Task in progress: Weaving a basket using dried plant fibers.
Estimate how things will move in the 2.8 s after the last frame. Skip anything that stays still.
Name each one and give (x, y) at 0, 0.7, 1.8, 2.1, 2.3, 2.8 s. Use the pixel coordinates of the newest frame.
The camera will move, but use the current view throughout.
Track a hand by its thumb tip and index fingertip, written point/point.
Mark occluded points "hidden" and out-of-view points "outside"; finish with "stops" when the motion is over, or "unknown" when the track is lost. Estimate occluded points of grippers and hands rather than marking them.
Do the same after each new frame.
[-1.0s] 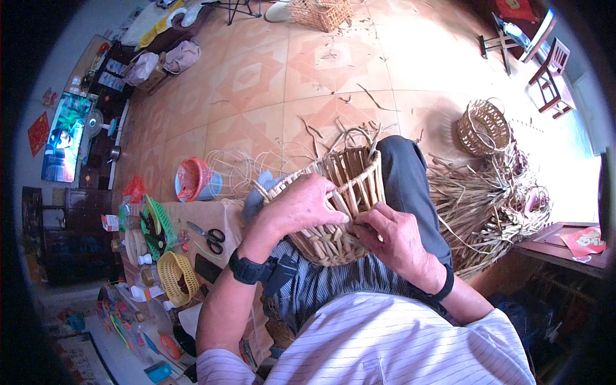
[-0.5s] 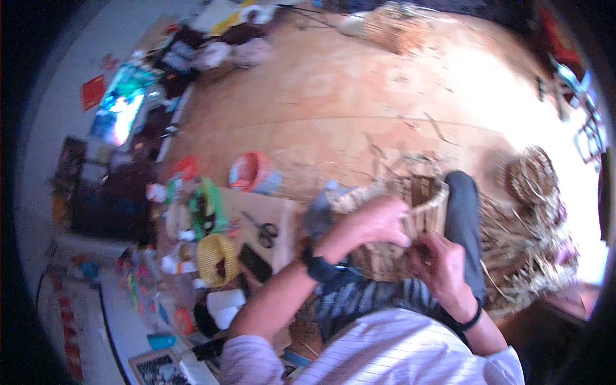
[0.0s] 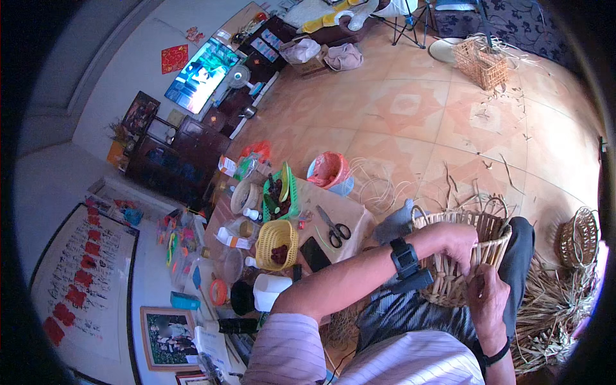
dried plant fiber weaving strand: (471, 277) (473, 278) (475, 281) (472, 293) (468, 298) (493, 289)
right hand: (473, 281)/(481, 275) (473, 281)/(481, 276) (479, 292)/(482, 287) (471, 305)/(479, 292) (462, 314)/(475, 305) (508, 290)/(513, 298)

